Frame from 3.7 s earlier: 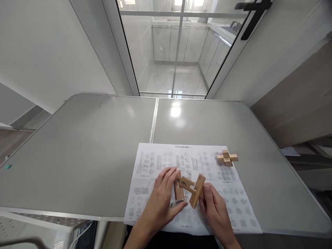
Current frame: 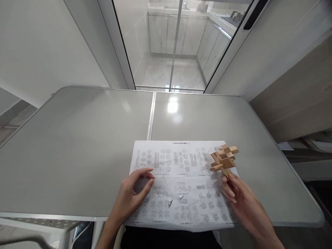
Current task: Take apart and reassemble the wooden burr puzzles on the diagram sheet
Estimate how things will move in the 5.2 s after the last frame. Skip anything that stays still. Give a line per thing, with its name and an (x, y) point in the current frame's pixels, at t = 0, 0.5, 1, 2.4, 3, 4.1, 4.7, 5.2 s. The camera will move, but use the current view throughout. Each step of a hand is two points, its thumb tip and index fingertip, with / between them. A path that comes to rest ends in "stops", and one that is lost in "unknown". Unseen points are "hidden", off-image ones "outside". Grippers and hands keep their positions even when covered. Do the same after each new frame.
brown notched wooden puzzle piece: (223, 161) (225, 167) stops
right hand: (229, 174)/(226, 179) (222, 176)/(213, 177) (203, 177)/(200, 183) (193, 181)/(193, 190) (194, 180)/(202, 196) (193, 182)/(207, 198) (237, 160)/(243, 174) (231, 147)/(230, 149)

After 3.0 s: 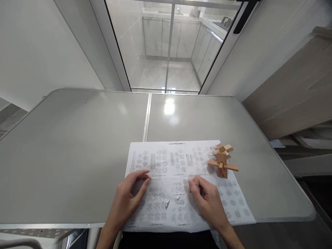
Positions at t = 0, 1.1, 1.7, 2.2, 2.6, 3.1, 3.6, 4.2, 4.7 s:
light wooden burr puzzle: (222, 149) (222, 149) (222, 149) (220, 151) (225, 143) (193, 185) (184, 192) (172, 189) (173, 199)
left hand: (148, 181)/(150, 172) (148, 181)/(149, 173) (148, 181)/(149, 173) (147, 181)/(149, 172) (146, 183)/(148, 176) (185, 209)/(174, 168) (187, 206)/(179, 176) (179, 199)/(168, 173) (179, 201)/(173, 182)
right hand: (190, 181)/(199, 196) (189, 182)/(203, 198) (231, 159)/(237, 173) (226, 146)/(225, 149) (232, 141)/(230, 142) (198, 181)/(194, 181) (191, 191)/(186, 187) (184, 190)/(179, 183) (180, 196)/(176, 194)

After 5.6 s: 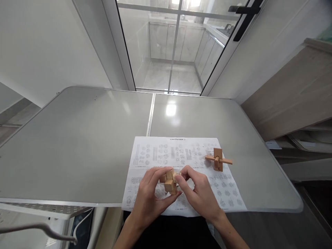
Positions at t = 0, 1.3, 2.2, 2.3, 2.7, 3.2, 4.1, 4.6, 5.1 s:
light wooden burr puzzle: (170, 182) (166, 179) (167, 175) (167, 175) (165, 177) (162, 185) (159, 182) (161, 185) (162, 177)
left hand: (176, 189)/(172, 170) (176, 187)/(166, 166) (176, 184)/(170, 163) (177, 187)/(170, 163) (172, 192)/(168, 167) (165, 201)/(168, 180) (158, 195)/(149, 173) (164, 210)/(157, 192) (161, 182)/(154, 167)
right hand: (176, 175)/(183, 186) (172, 170)/(178, 183) (173, 169)/(172, 170) (174, 170)/(173, 170) (172, 176)/(168, 174) (170, 189)/(167, 187) (170, 174)/(166, 171) (169, 178)/(162, 174) (171, 182)/(166, 175)

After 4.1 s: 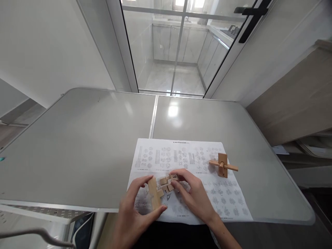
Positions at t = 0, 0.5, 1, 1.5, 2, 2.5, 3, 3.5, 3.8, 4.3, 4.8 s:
light wooden burr puzzle: (162, 188) (164, 192) (164, 183) (163, 187) (164, 188) (162, 184) (159, 183) (160, 183) (159, 182) (144, 156) (145, 155)
left hand: (162, 202)/(152, 179) (167, 217)/(160, 199) (164, 188)/(157, 172) (164, 194)/(157, 179) (166, 195)/(163, 173) (169, 187)/(164, 171) (168, 185)/(160, 170) (168, 186)/(160, 170) (167, 185)/(158, 169) (152, 158)/(141, 149) (153, 156)/(142, 147)
right hand: (174, 180)/(170, 176) (172, 184)/(166, 180) (175, 188)/(169, 181) (175, 189)/(170, 182) (181, 192)/(172, 188) (182, 189)/(176, 186) (183, 188)/(176, 188) (182, 188)/(176, 190) (182, 190)/(176, 191) (182, 191)/(176, 194) (181, 191)/(176, 194)

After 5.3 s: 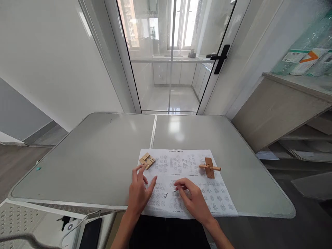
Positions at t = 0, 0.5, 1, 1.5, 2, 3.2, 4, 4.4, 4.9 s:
brown notched wooden puzzle piece: (210, 167) (210, 167) (208, 168) (189, 186) (190, 191) (194, 190) (190, 195) (190, 196) (164, 177)
brown notched wooden puzzle piece: (209, 168) (209, 168) (208, 169) (186, 185) (189, 189) (192, 191) (190, 187) (189, 188) (201, 181)
brown wooden puzzle piece with oval slot: (211, 168) (211, 168) (208, 168) (186, 185) (190, 189) (198, 191) (192, 194) (189, 193) (202, 184)
left hand: (154, 176)/(148, 165) (159, 182)/(158, 184) (159, 182)/(158, 184) (195, 209)/(185, 167) (198, 208)/(193, 175) (199, 205)/(199, 175) (192, 207)/(196, 173) (203, 211)/(187, 165) (174, 179)/(163, 160)
right hand: (179, 185)/(175, 187) (215, 172)/(213, 168) (215, 165)/(213, 166) (198, 183)/(193, 182) (202, 187)/(196, 183) (203, 184)/(197, 180) (203, 194)/(196, 195) (201, 193)/(193, 192) (212, 187)/(206, 186)

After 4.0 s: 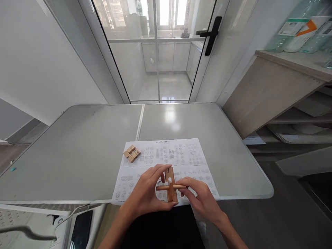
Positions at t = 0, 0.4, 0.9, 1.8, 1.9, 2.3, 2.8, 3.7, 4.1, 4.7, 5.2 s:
brown notched wooden puzzle piece: (171, 189) (168, 190) (146, 172) (125, 172) stops
brown notched wooden puzzle piece: (170, 181) (168, 182) (183, 173) (160, 175) (156, 177) (139, 190) (130, 202) (115, 183) (121, 180) stops
brown wooden puzzle piece with oval slot: (172, 187) (168, 187) (183, 176) (161, 176) (156, 179) (140, 194) (127, 199) (137, 180) (126, 171) (124, 169) (124, 169)
left hand: (171, 201)/(174, 168) (178, 206)/(167, 160) (154, 174)/(143, 155) (139, 174)/(127, 157) (146, 188)/(134, 160) (145, 203)/(141, 171) (133, 207)/(137, 187) (114, 183)/(113, 182) (123, 180)/(119, 176) (108, 171)/(106, 168) (108, 164)/(109, 164)
right hand: (182, 188)/(175, 189) (179, 187)/(171, 186) (192, 179)/(186, 178) (168, 178)/(165, 179) (164, 181)/(161, 181) (149, 194)/(145, 197) (136, 193)/(136, 202) (144, 179)/(146, 183) (132, 172)/(133, 172) (163, 174)/(163, 176) (179, 171)/(177, 175)

